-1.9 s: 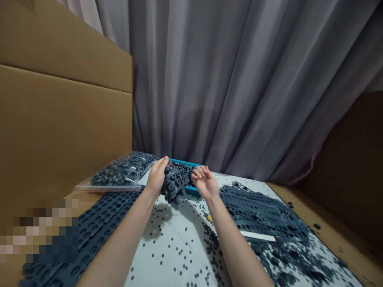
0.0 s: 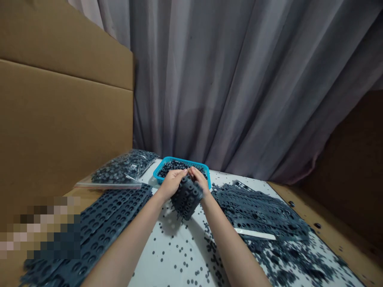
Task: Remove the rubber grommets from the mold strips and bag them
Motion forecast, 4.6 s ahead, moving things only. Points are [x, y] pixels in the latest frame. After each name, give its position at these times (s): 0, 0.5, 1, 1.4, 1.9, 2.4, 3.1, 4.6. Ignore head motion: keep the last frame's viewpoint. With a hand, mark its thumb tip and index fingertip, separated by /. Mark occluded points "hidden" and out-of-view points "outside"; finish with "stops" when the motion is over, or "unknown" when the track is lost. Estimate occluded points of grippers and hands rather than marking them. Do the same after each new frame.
dark gray rubber mold strip with grommets: [187, 198] [183, 195] [180, 189] [178, 199] [186, 194] [185, 183] [184, 200] [185, 222]
left hand: [189, 168]/[187, 180] [185, 172]/[183, 178] [182, 181]/[180, 182] [187, 176]/[181, 181] [188, 166]/[183, 171] [176, 156]/[182, 164] [189, 169]/[187, 166] [186, 216]/[186, 214]
right hand: [194, 165]/[191, 175] [201, 176]/[200, 179] [193, 175]/[194, 174] [181, 181]/[190, 187] [189, 172]/[190, 176] [202, 161]/[203, 171] [182, 176]/[185, 184] [186, 202]/[188, 203]

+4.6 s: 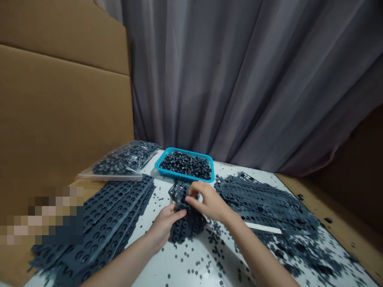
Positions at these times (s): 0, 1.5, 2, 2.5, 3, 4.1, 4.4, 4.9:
dark gray rubber mold strip with grommets: [186, 215] [191, 236] [186, 239] [188, 231] [191, 236] [192, 233] [190, 240] [186, 251]
left hand: [187, 209]/[187, 206] [185, 211]/[181, 203] [191, 217]/[185, 206] [182, 204]/[178, 199] [187, 210]/[182, 195] [185, 213]/[180, 203] [188, 217]/[185, 206] [188, 216]/[184, 211]
right hand: [187, 196]/[189, 196] [188, 217]/[195, 218] [188, 218]/[198, 226] [205, 192]/[209, 206] [190, 218]/[195, 219] [196, 206]/[200, 213] [203, 195]/[206, 207] [186, 218]/[196, 229]

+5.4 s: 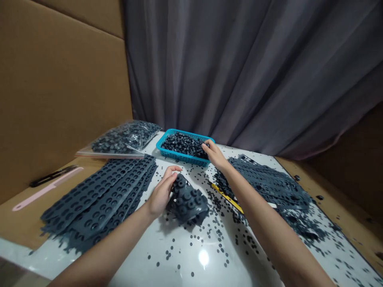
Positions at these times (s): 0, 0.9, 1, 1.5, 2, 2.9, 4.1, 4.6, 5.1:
dark gray rubber mold strip with grommets: [189, 203] [192, 217] [191, 222] [189, 221] [200, 250] [198, 218] [196, 200] [192, 195] [187, 195]
left hand: [178, 174]/[180, 171] [190, 192]/[191, 177] [192, 196]/[195, 183] [198, 193]/[193, 185] [204, 207]/[207, 200] [194, 189]/[191, 180] [205, 209]/[200, 190] [203, 206]/[197, 214] [201, 206]/[195, 224]
right hand: [202, 144]/[205, 149] [191, 201]/[202, 205] [193, 202]/[202, 213] [222, 193]/[228, 210] [203, 220]/[205, 223] [232, 193]/[230, 196] [204, 214]/[212, 213] [208, 209]/[213, 213] [200, 217]/[206, 222]

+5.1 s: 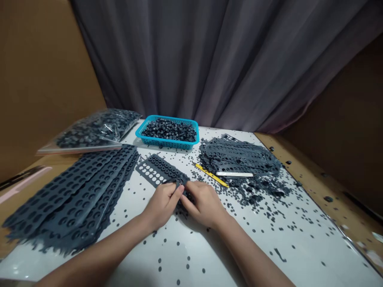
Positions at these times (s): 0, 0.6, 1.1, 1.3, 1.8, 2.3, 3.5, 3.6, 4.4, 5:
left hand: [182, 185]/[177, 202] [169, 169]/[173, 180] [181, 183]/[177, 203] [188, 191]/[180, 207] [180, 180]/[188, 190] [183, 182]/[187, 191] [189, 196]/[185, 208] [186, 190]/[184, 207] [186, 190]/[179, 205] [187, 199]/[182, 214]
right hand: [181, 195]/[188, 199] [200, 172]/[203, 184] [179, 200]/[187, 201] [185, 194]/[190, 199] [206, 172]/[208, 184] [182, 193]/[187, 197] [192, 193]/[192, 199] [194, 192]/[194, 197] [195, 180]/[196, 192] [189, 125]/[189, 127]

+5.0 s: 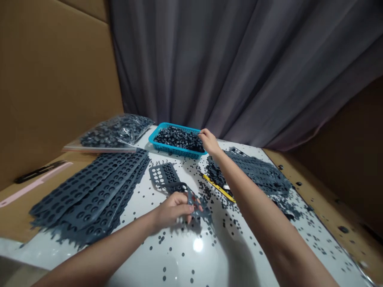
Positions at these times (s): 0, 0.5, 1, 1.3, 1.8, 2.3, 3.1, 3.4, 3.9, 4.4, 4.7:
left hand: [196, 209]/[190, 224] [188, 200]/[185, 216] [185, 199]/[186, 204] [191, 193]/[186, 209] [191, 195]/[187, 209] [196, 202]/[185, 217] [195, 207]/[190, 215] [196, 201]/[186, 219] [196, 209]/[185, 222] [197, 200]/[193, 213] [193, 198]/[194, 209]
right hand: [201, 137]/[200, 138] [187, 131]/[187, 131] [201, 195]/[201, 183] [197, 190]/[198, 180] [196, 202]/[195, 196] [196, 206]/[199, 217] [197, 208]/[199, 214] [205, 198]/[205, 209] [205, 203]/[204, 208] [196, 205]/[199, 215] [214, 190]/[218, 203]

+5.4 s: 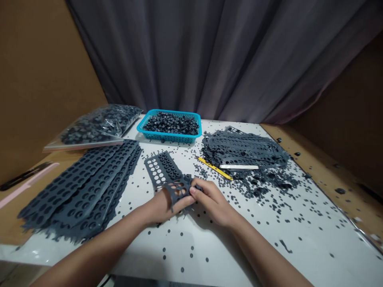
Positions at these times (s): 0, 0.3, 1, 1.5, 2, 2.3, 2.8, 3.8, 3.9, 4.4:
dark gray rubber mold strip with grommets: [172, 180] [172, 177] [168, 172] [168, 179] [170, 174] [177, 180] [178, 180] [178, 187] [179, 188] [180, 183]
left hand: [193, 196]/[196, 204] [187, 186]/[187, 198] [183, 179]/[188, 176] [184, 194]/[183, 201] [189, 187]/[180, 197] [187, 177]/[188, 181] [182, 174]/[183, 182] [189, 186]/[187, 201] [191, 189]/[187, 202] [189, 188]/[194, 196]
right hand: [191, 188]/[195, 198] [216, 167]/[218, 182] [176, 122]/[179, 113] [186, 193]/[198, 192] [190, 194]/[198, 203] [195, 179]/[195, 189] [199, 174]/[200, 184] [191, 190]/[200, 199] [194, 188]/[203, 198] [198, 184]/[203, 193]

